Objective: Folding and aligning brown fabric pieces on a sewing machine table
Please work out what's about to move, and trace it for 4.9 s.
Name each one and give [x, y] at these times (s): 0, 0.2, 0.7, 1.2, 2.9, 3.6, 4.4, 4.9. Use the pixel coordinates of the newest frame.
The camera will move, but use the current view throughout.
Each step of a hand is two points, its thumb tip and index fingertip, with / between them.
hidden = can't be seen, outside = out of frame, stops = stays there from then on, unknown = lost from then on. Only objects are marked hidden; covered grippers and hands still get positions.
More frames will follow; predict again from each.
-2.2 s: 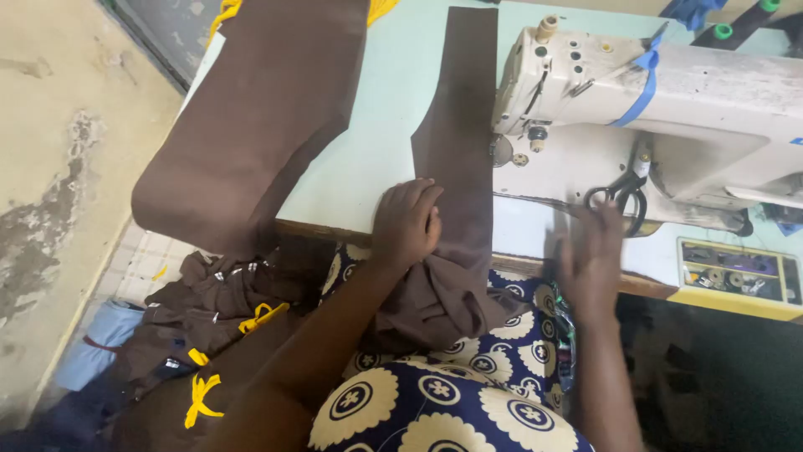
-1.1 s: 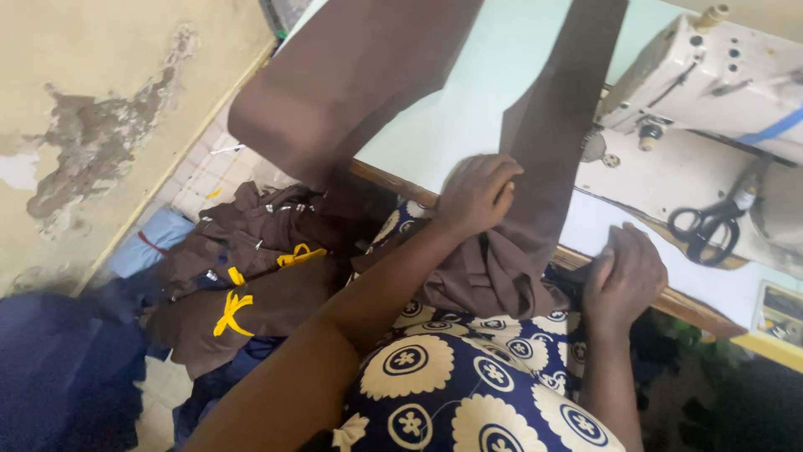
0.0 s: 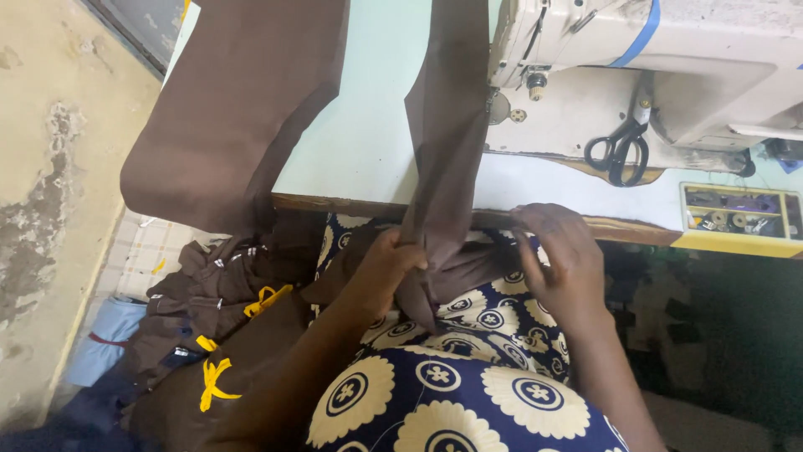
brown fabric strip: [448, 138] [461, 137] [459, 132] [451, 122] hidden [453, 64] stops
brown fabric strip: [483, 266] [483, 266] [483, 266] [483, 266] [483, 266] [462, 259] [384, 202] [376, 126]
left hand: [427, 262]/[428, 252] [458, 305]/[459, 300] [418, 188]/[414, 247] [471, 216]/[479, 191] unknown
right hand: [516, 233]/[512, 218] [496, 241]/[472, 226] [504, 282]/[490, 275] [451, 307]/[454, 307] [491, 139]/[485, 139] [494, 237]/[483, 243] [517, 274]/[507, 269] [467, 30]/outside

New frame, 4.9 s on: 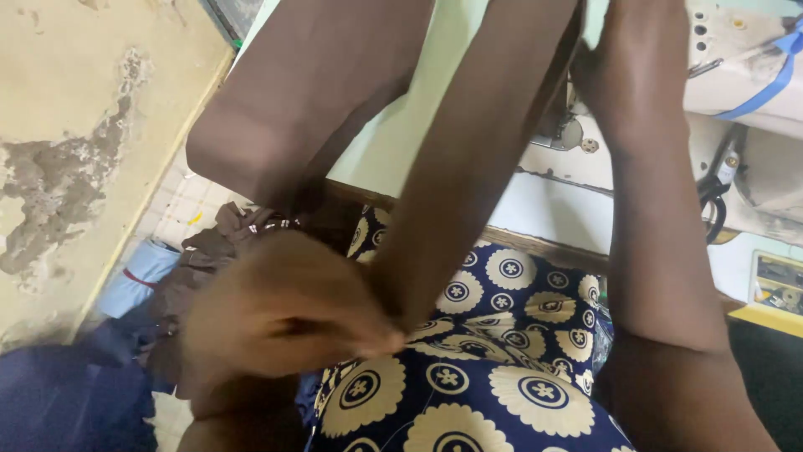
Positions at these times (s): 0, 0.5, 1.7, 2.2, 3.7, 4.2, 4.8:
brown fabric strip: [477, 144] [466, 141] [492, 175] [484, 196] [503, 232] [504, 224] [515, 184]
left hand: [370, 343]/[385, 332] [488, 183]/[499, 170] [460, 48]/[460, 37] [486, 89]/[487, 67] [557, 148]/[554, 102] [539, 190]/[548, 150] [559, 149]/[565, 86]
right hand: [570, 48]/outside [503, 226]/[530, 209] [511, 326]/[519, 273] [526, 239]/[514, 191] [515, 278]/[504, 264] [529, 225]/[523, 214] [556, 175]/[544, 155]

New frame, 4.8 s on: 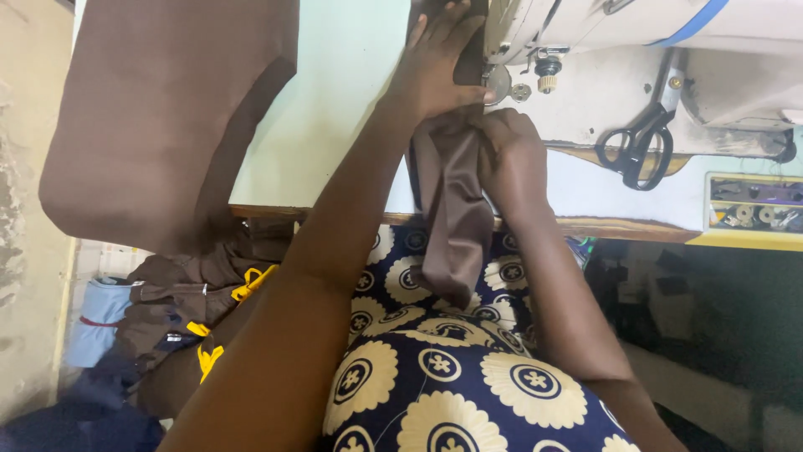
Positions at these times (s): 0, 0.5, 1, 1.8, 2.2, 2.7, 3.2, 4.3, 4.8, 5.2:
brown fabric strip: [452, 151] [444, 136] [440, 148] [458, 159] [454, 201] [450, 179] [435, 135] [439, 67] [445, 8] outside
left hand: [491, 98]/[484, 21] [362, 178]/[391, 185] [446, 273]/[449, 240] [452, 330]/[465, 317] [465, 362]/[493, 339] [436, 323]/[468, 336] [464, 229]/[470, 195] [467, 163]/[467, 125] [470, 75]/[467, 33] outside
right hand: [489, 140]/[471, 119] [483, 196]/[484, 160] [505, 235]/[506, 195] [489, 308]/[470, 295] [473, 433]/[493, 434] [499, 330]/[492, 320] [436, 324]/[437, 314] [465, 227]/[457, 216] [471, 145]/[464, 136] [467, 143]/[459, 124]

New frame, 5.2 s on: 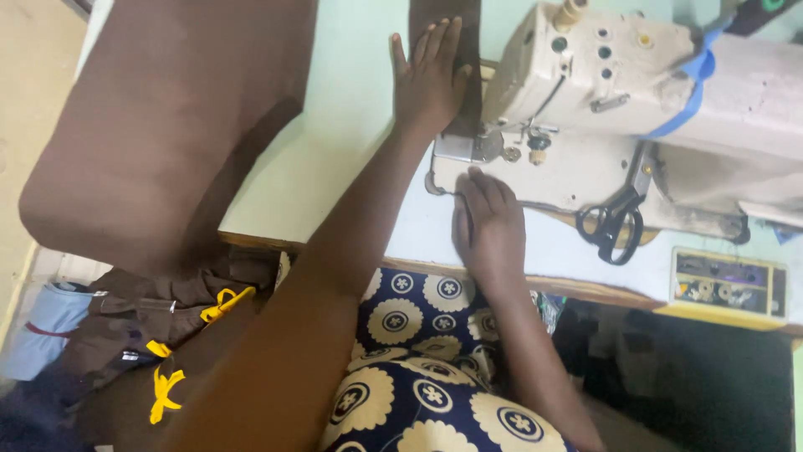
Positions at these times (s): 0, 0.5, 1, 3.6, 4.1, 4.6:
brown fabric strip: hidden hidden [172, 89] [444, 358] [435, 346] [406, 212]
brown fabric piece: hidden hidden hidden [317, 315] [372, 315] [372, 315]
left hand: [464, 64]/[450, 19] [259, 107]/[247, 100] [238, 114]/[233, 91] [492, 286]/[510, 274] [461, 274]/[462, 264] [335, 74]/[340, 60]
right hand: [465, 200]/[459, 181] [443, 227]/[446, 195] [444, 246]/[451, 207] unknown

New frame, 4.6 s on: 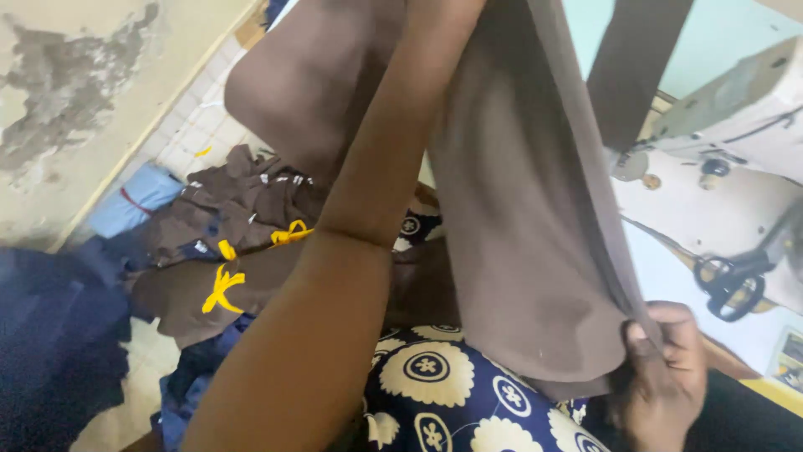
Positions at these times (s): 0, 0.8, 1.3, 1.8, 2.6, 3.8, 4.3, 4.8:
brown fabric strip: [533, 201] [562, 175] [554, 189] [545, 198] [550, 203] [543, 187] [520, 285] [522, 280]
left hand: [512, 59]/[524, 48] [546, 28]/outside [559, 12]/outside [588, 35]/[579, 16] outside/[590, 4] [588, 10]/[596, 18] [561, 239]/[582, 216] [597, 196]/[614, 168]
right hand: [637, 326]/[643, 329] [576, 379]/[556, 369] [535, 384]/[555, 396] [532, 405]/[521, 403] [518, 398]/[533, 398] [577, 283]/[576, 241] [490, 354]/[471, 352] [494, 342]/[478, 334]

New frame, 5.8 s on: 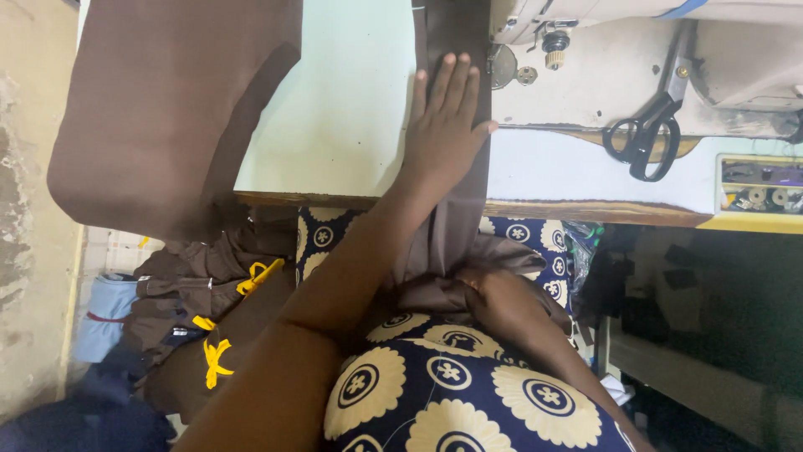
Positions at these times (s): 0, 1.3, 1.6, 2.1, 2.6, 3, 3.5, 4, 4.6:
brown fabric strip: [452, 195] [447, 130] [447, 138] [445, 129] [439, 133] [446, 154] [457, 159] [446, 113] [448, 63]
black-handled scissors: [654, 119] [654, 119] [678, 69] [670, 71] stops
left hand: [497, 122]/[474, 67] [486, 81]/[480, 16] [469, 53]/[473, 1] [393, 198]/[406, 199] [372, 202]/[389, 196] [456, 293]/[460, 291] [434, 217]/[471, 199] [475, 205]/[475, 166] [470, 167]/[486, 143]
right hand: [462, 287]/[450, 284] [563, 150]/[569, 116] [630, 117]/[632, 80] [426, 256]/[437, 238] [494, 267]/[492, 258] [477, 251]/[468, 225] [491, 337]/[473, 291] [458, 308]/[455, 294] [467, 229]/[460, 222]

